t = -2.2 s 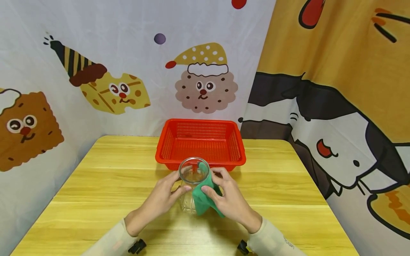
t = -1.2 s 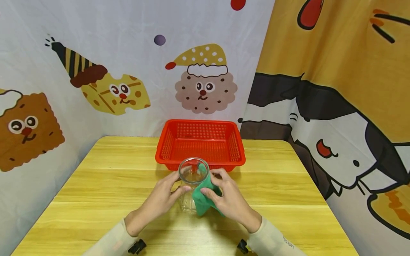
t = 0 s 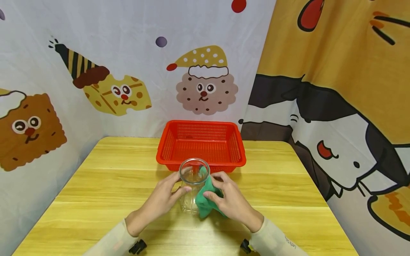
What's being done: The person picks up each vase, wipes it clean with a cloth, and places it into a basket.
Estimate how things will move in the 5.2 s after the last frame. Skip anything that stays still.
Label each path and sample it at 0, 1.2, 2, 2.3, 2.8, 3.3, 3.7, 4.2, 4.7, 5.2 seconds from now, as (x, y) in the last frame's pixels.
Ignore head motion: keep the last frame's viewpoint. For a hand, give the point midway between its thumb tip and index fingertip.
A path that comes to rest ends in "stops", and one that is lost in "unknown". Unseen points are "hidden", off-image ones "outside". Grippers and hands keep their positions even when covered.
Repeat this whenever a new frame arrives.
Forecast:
right hand: (206, 184) (207, 193) (209, 199) (209, 203) (208, 198) stops

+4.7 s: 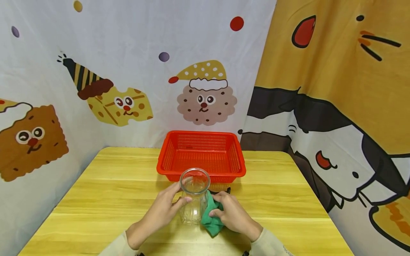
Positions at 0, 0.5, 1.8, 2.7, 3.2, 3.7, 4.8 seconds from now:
green cloth: (211, 215) (212, 215) (212, 211) (211, 206) (211, 204) (212, 204) (220, 201)
right hand: (209, 206) (208, 205) (207, 196) (207, 189) (209, 188) (210, 190) (220, 189)

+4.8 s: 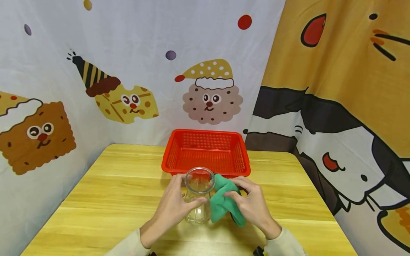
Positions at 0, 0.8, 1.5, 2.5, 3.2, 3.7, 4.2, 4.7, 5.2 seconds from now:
green cloth: (224, 201) (227, 200) (227, 201) (217, 201) (210, 200) (211, 199) (209, 200) (208, 203) (209, 207)
right hand: (225, 189) (228, 188) (227, 189) (216, 188) (214, 184) (211, 187) (213, 184) (209, 189) (209, 193)

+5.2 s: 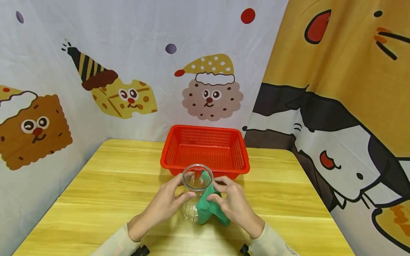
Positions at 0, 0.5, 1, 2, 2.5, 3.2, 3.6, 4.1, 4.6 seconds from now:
green cloth: (209, 204) (210, 208) (212, 211) stops
right hand: (209, 190) (210, 193) (210, 196) (213, 211) (212, 210) (210, 207) (210, 205) (210, 203) (210, 201)

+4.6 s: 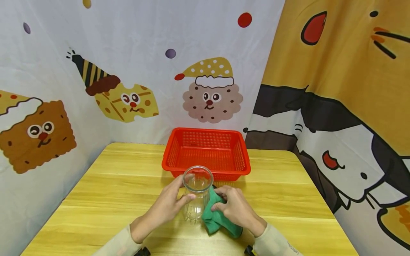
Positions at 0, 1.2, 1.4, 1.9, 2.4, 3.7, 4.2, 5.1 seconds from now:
green cloth: (215, 214) (215, 209) (215, 209) (214, 205) (215, 201) (212, 200) (212, 201) (209, 206)
right hand: (211, 202) (209, 195) (209, 194) (209, 191) (213, 187) (213, 186) (212, 190) (208, 193)

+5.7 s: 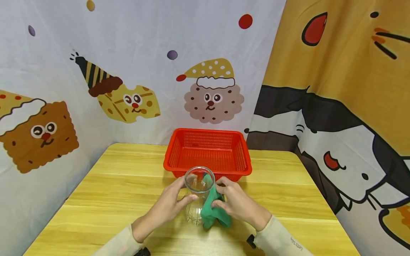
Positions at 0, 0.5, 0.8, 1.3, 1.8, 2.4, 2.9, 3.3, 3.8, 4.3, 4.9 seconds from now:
right hand: (211, 198) (212, 201) (213, 204) (214, 208) (214, 208) (213, 207) (211, 203) (212, 200) (211, 198) (211, 197) (211, 194)

